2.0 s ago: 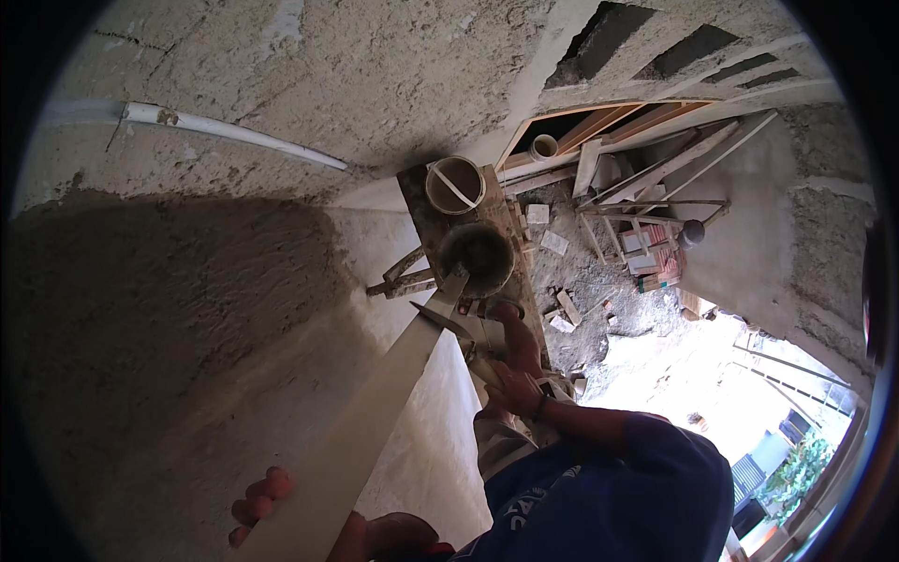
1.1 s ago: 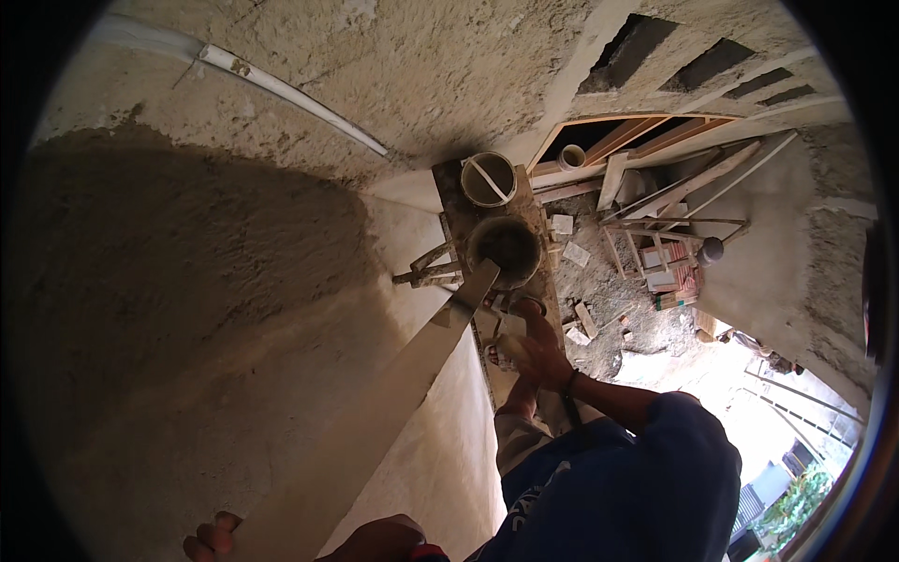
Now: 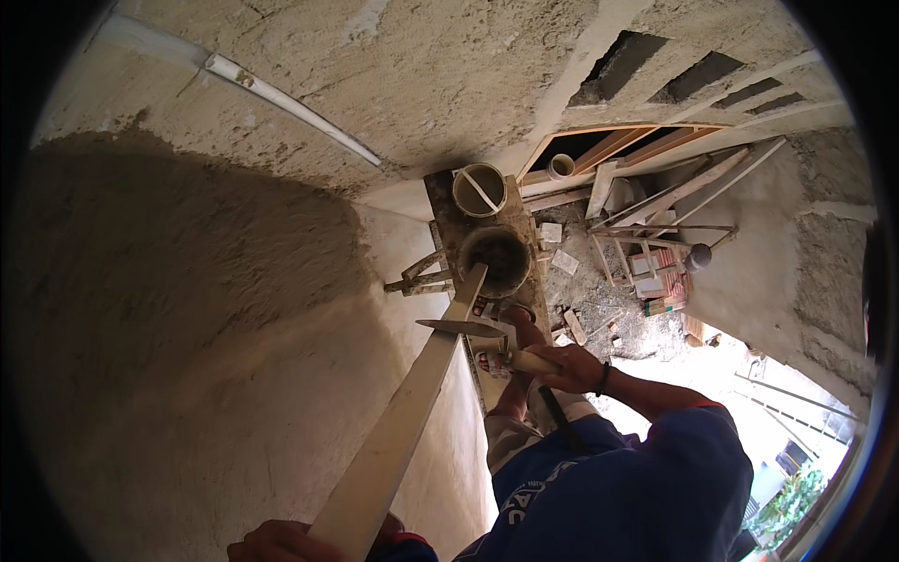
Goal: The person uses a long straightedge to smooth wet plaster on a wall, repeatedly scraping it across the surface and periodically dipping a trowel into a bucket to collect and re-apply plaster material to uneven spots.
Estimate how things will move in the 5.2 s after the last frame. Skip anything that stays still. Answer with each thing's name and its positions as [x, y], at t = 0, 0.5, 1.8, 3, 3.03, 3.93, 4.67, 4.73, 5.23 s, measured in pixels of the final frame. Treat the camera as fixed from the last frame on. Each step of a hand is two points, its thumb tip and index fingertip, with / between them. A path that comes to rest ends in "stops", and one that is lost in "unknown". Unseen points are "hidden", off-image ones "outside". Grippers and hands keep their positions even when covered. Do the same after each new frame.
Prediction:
long straightedge: [407, 414] [441, 388] [369, 413] [371, 448] [370, 450] [352, 491] [256, 439] [241, 450] [173, 476]
trowel with wooden handle: [494, 340] [517, 271] [507, 322] [501, 282] [510, 278] [510, 297] hidden hidden hidden
right hand: [542, 376]/[533, 344] [521, 287]/[528, 279] [514, 357]/[519, 338] [501, 290]/[509, 292] [506, 287]/[516, 286] [356, 311]/[351, 314] [205, 279]/[218, 267] [184, 291]/[197, 281] [83, 342]/[92, 322]

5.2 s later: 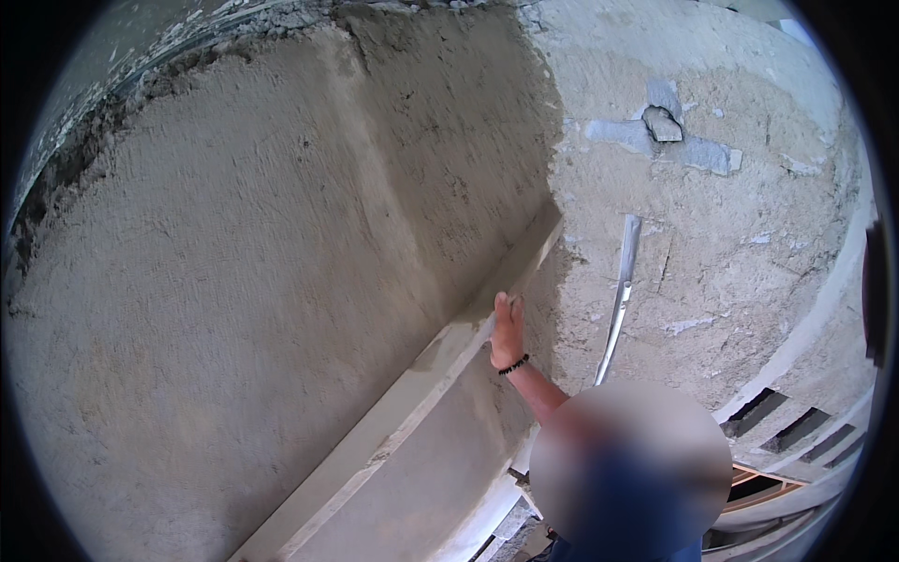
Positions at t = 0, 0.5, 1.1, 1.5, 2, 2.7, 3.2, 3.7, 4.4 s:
long straightedge: [419, 386] [396, 353] [297, 264] [338, 334] [316, 282] [265, 201] [270, 238] [258, 262] [151, 142]
left hand: [253, 560]/[254, 554] [226, 557]/[226, 548] [155, 542]/[161, 517] [170, 554]/[180, 541] [150, 542]/[161, 525] [126, 523]/[119, 510] [115, 527]/[123, 507] [136, 537]/[118, 526] unknown
right hand: [504, 294]/[499, 293] [494, 239]/[492, 246] [453, 87]/[464, 107] [466, 195]/[465, 209] [461, 121]/[465, 139] [430, 42]/[459, 61] [431, 82]/[442, 101] [420, 91]/[422, 118] outside/[363, 28]

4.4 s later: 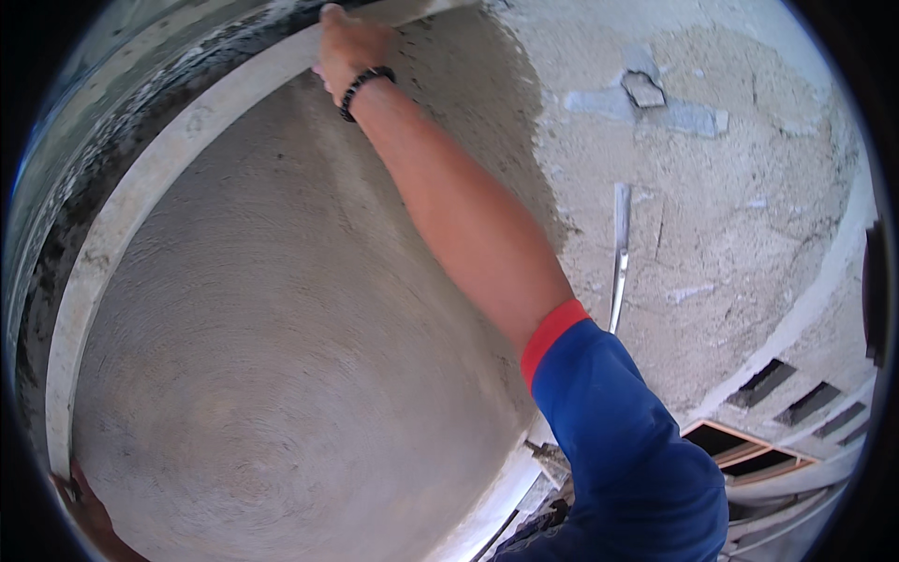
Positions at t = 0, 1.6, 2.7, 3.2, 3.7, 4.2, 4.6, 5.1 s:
long straightedge: [148, 176] [453, 418] [403, 357] [324, 277] [227, 258] [386, 363] [464, 412] [496, 453]
right hand: [314, 8]/[325, 39] [517, 337]/[519, 339] [483, 242]/[485, 255] [428, 134]/[429, 157] [378, 37]/[379, 66] [473, 219]/[479, 241] [513, 332]/[518, 336] [534, 401]/[535, 408]

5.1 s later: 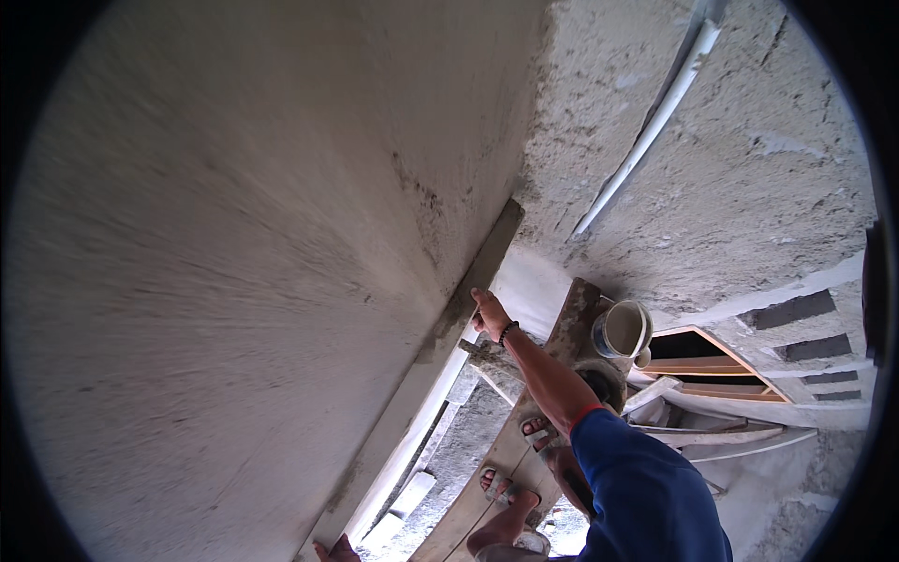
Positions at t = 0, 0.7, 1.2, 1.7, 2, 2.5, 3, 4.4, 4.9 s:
long straightedge: [419, 382] [427, 397] [430, 390] [422, 393] [405, 397] [313, 393] outside [754, 414] [659, 416]
trowel with wooden handle: [609, 411] [609, 411] [609, 411] [609, 411] [609, 411] [609, 411] [609, 411] [609, 411] [586, 404]
left hand: [313, 546]/[321, 535] [357, 505]/[361, 496] [368, 488]/[372, 480] [342, 516]/[345, 505] [313, 544]/[319, 531] outside unknown
right hand: [474, 287]/[475, 297] [461, 345]/[461, 346] [461, 343]/[461, 341] [450, 346]/[461, 338] [436, 343]/[453, 327] [338, 355]/[377, 306] [494, 540]/[494, 528] [619, 442]/[620, 441] [584, 419]/[591, 417]

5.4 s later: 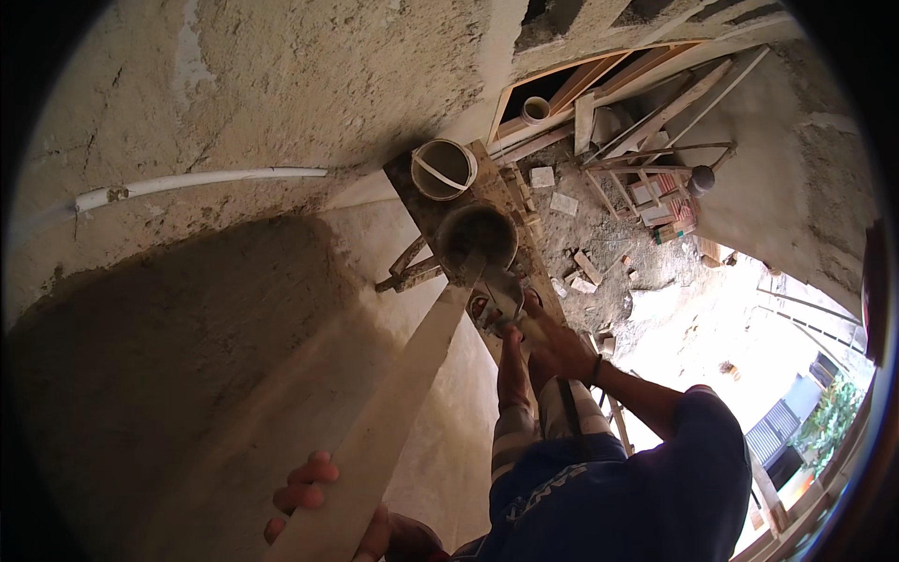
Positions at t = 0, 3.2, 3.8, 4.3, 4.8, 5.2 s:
long straightedge: [393, 407] hidden [338, 531] outside outside outside
trowel with wooden handle: [514, 308] [504, 238] [519, 324] [523, 233] [489, 289] [485, 261]
right hand: [534, 349]/[529, 317] [525, 263]/[516, 244] [533, 370]/[536, 341] [534, 264]/[536, 245] [522, 331]/[515, 311] [521, 288]/[523, 280]

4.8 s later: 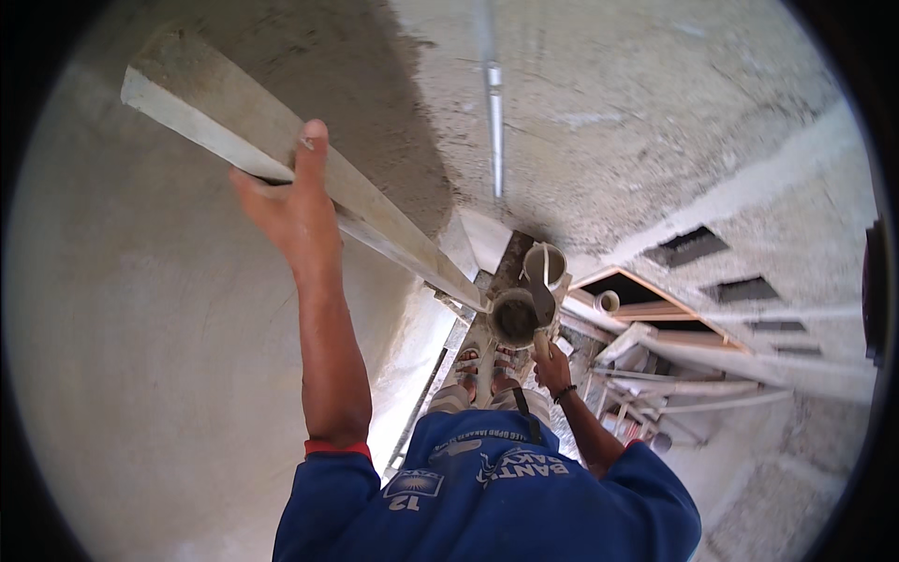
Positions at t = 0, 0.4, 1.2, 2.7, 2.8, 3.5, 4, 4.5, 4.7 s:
long straightedge: [344, 197] [235, 373] [283, 545] [301, 515] [304, 512] stops
trowel with wooden handle: [542, 320] [548, 311] [458, 295] [494, 332] [512, 324] [474, 308] [449, 298] [460, 313] [476, 320]
left hand: [315, 127]/[266, 131] [171, 376]/[164, 360] [251, 553]/outside [273, 514]/[270, 528] [273, 512]/[270, 526] [336, 486]/[334, 499] [492, 470]/[498, 472] [475, 473]/[479, 473] [448, 479]/[453, 478]
right hand: [535, 354]/[538, 345] [549, 339]/[551, 339] [499, 321]/[479, 312] [502, 337]/[509, 337] [518, 333]/[519, 333] [506, 331]/[514, 326] [471, 299]/[478, 294] [482, 317]/[485, 309] [497, 331]/[504, 326]

